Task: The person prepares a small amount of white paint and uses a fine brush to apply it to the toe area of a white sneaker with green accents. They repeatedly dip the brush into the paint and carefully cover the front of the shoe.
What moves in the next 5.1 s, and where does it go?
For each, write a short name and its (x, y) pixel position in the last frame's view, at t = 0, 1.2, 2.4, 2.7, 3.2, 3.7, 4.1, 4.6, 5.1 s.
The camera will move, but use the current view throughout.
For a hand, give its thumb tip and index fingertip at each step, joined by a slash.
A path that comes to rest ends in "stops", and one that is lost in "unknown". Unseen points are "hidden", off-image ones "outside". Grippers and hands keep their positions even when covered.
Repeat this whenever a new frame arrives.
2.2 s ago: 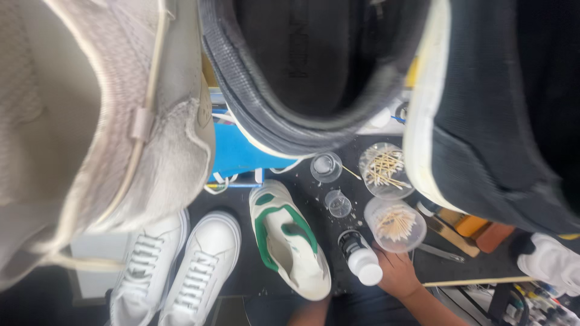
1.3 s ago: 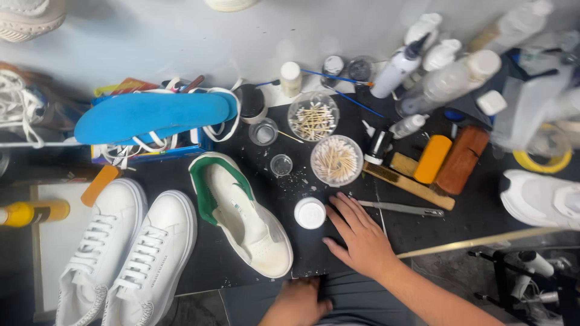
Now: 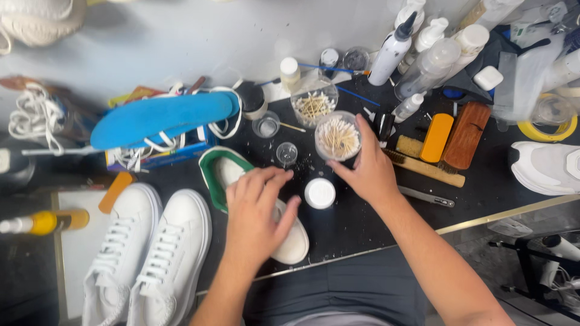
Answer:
round tub of cotton swabs: (338, 138) (342, 153) (332, 150) (335, 148) stops
clear plastic swab tub lid: (339, 135) (343, 147) (335, 137) (339, 132) (326, 118) (319, 116) (342, 144) (336, 145) (336, 145)
wooden cotton swab: hidden hidden hidden hidden hidden (364, 135) (370, 143) (407, 140) (337, 144)
left hand: (298, 203)/(290, 171) (327, 144)/(355, 123) (304, 205)/(328, 182) (303, 193)/(322, 175) (323, 129)/(319, 116) (324, 129)/(315, 109) (326, 138)/(321, 121) (278, 181)/(270, 166) (239, 228)/(232, 217)
right hand: (332, 168)/(363, 116) (326, 173)/(358, 130) (350, 144)/(349, 134) (352, 140)/(352, 130) (355, 141)/(354, 133) (361, 141)/(363, 135) (373, 146)/(374, 137) (413, 144)/(413, 136) (347, 150)/(348, 141)

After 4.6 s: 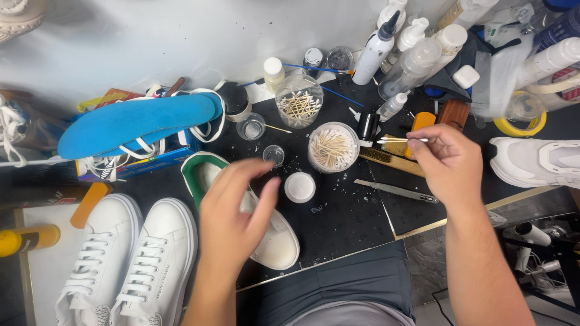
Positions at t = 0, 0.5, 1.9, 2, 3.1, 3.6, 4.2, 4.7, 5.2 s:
white sneaker with green accents: (249, 213) (249, 213) (235, 217) (232, 214) (222, 261) (243, 259) (232, 271) stops
white laced sneaker: (154, 263) (154, 263) (154, 263) (154, 263) (154, 263) (154, 263) (143, 277) (143, 260) (147, 248)
white paint bottle with black label: (300, 187) (300, 187) (300, 187) (300, 187) (300, 187) (300, 182) (278, 175) (246, 173) (252, 169)
white bottle cap: (300, 187) (300, 187) (300, 187) (300, 187) (300, 187) (301, 182) (282, 174) (240, 171) (249, 164)
wooden cotton swab: (401, 140) (330, 145) (300, 233) (303, 235) (285, 231) (321, 185) (296, 180) (251, 161) (284, 183)
left hand: (272, 184)/(264, 169) (231, 235)/(223, 224) (228, 213)/(209, 202) (224, 233)/(213, 216) (250, 286)/(238, 281) (241, 232)/(237, 232) (121, 321)/(103, 300) (112, 296)/(106, 277) (122, 295)/(79, 318)
right hand: (406, 144)/(406, 136) (340, 151)/(342, 142) (282, 265)/(303, 236) (282, 261)/(303, 237) (282, 242)/(292, 230) (295, 206)/(317, 187) (266, 203)/(285, 178) (238, 201)/(250, 178) (269, 206)/(283, 187)

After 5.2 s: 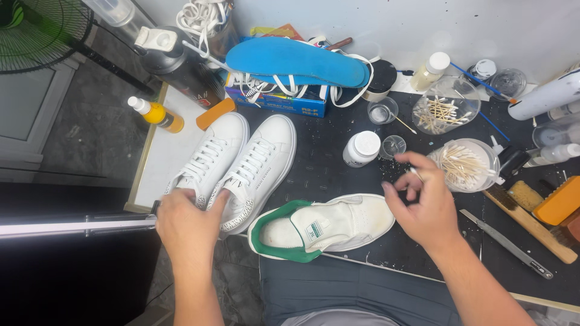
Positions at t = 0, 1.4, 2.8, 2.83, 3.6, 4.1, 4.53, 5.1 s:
white sneaker with green accents: (321, 227) (321, 227) (319, 226) (320, 227) (407, 249) stops
white laced sneaker: (207, 161) (196, 141) (232, 139) stops
white laced sneaker: (254, 170) (222, 180) (249, 180) stops
white paint bottle with black label: (359, 151) (359, 151) (359, 151) (359, 151) (380, 177) (398, 205) (417, 204) (414, 201)
white bottle cap: (367, 143) (367, 143) (367, 143) (367, 143) (377, 169) (395, 197) (416, 194) (405, 190)
wooden cotton swab: (415, 172) (418, 203) (407, 197) (407, 197) (431, 198) (449, 199) (472, 210) (459, 205)
left hand: (224, 196)/(189, 195) (171, 179)/(149, 160) (182, 161)/(182, 144) (196, 158)/(194, 142) (393, 191)/(421, 164) (430, 225)/(427, 192) (446, 203)/(473, 176) (433, 207)/(432, 181)
right hand: (384, 187)/(413, 175) (393, 216)/(411, 207) (386, 214)/(405, 209) (384, 214)/(404, 209) (388, 194)/(420, 188) (406, 228)/(438, 214) (420, 221)/(461, 220) (411, 214)/(454, 216)

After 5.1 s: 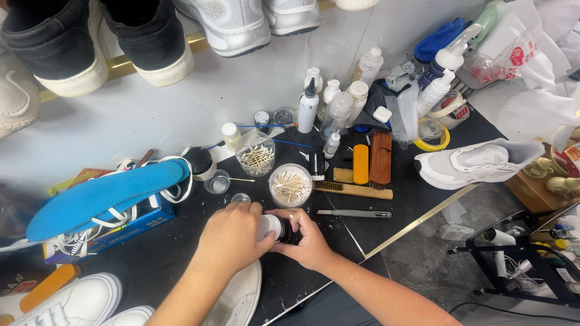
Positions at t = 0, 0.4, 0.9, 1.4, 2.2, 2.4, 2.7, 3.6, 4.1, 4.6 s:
white paint bottle with black label: (281, 230) (283, 232) (278, 233) (263, 202) (265, 195) (265, 195) (262, 194) (256, 196) stops
white bottle cap: (266, 228) (266, 231) (249, 232) (260, 277) (257, 234) (257, 234) (256, 231) (253, 229) stops
wooden cotton swab: (293, 217) (293, 222) (292, 228) (286, 229) (274, 230) (272, 233) (268, 235) (259, 238) stops
left hand: (269, 236)/(257, 218) (270, 236)/(262, 212) (255, 229)/(237, 228) (268, 291)/(229, 272) (262, 235)/(217, 225) (262, 233)/(218, 223) (261, 231)/(217, 222) (259, 229)/(216, 221) stops
right hand: (270, 247)/(295, 227) (267, 250)/(289, 228) (268, 251)/(293, 231) (262, 216)/(282, 196) (264, 208)/(285, 211) (264, 209)/(291, 214) (260, 210)/(286, 214) (256, 215)/(286, 215) (254, 216)/(284, 216) (256, 215)/(280, 215)

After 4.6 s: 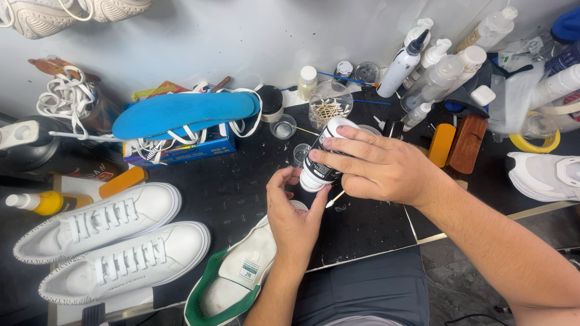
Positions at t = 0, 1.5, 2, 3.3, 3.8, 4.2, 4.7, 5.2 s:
white bottle cap: (310, 185) (307, 185) (308, 184) (307, 182) (307, 181) (306, 181) (303, 179) (291, 187)
wooden cotton swab: (335, 199) (329, 204) (332, 197) (340, 194) (343, 192) (350, 185) (363, 162) (359, 171)
left hand: (328, 187)/(289, 168) (327, 187)/(286, 166) (326, 186)/(286, 167) (324, 184)/(286, 166) (324, 185)/(287, 166) (324, 185)/(287, 166) (321, 188)/(283, 168) (310, 195)/(268, 178)
right hand: (338, 175)/(366, 183) (327, 182)/(353, 185) (334, 175)/(358, 179) (335, 171)/(363, 179) (340, 167)/(369, 177) (346, 160)/(366, 168) (328, 172)/(359, 158) (321, 180)/(351, 164)

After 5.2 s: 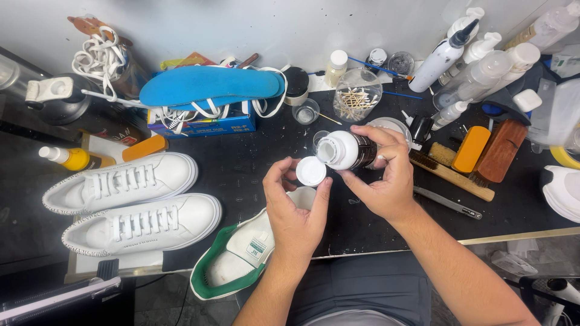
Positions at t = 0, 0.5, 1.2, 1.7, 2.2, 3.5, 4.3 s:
white paint bottle with black label: (350, 150) (356, 147) (291, 124) (278, 121) stops
white bottle cap: (311, 171) (311, 171) (272, 188) (235, 232) (277, 184) (327, 178) (327, 178)
wooden cotton swab: (385, 162) (380, 171) (306, 104) (288, 105) (367, 169) (370, 191) (370, 191)
fine blue paintbrush: (379, 68) (379, 68) (379, 68) (379, 68) (379, 68) (374, 62) (466, 66)
left hand: (328, 182)/(287, 159) (329, 182)/(288, 160) (284, 203)/(250, 180) (250, 244)/(208, 223) (281, 202)/(277, 167) (320, 202)/(311, 173) (260, 226)/(266, 222)
right hand: (341, 168)/(376, 155) (354, 161)/(386, 162) (289, 142)/(309, 113) (283, 142)/(292, 105) (375, 175)/(366, 179) (390, 78)/(393, 67) (442, 84)/(438, 82)

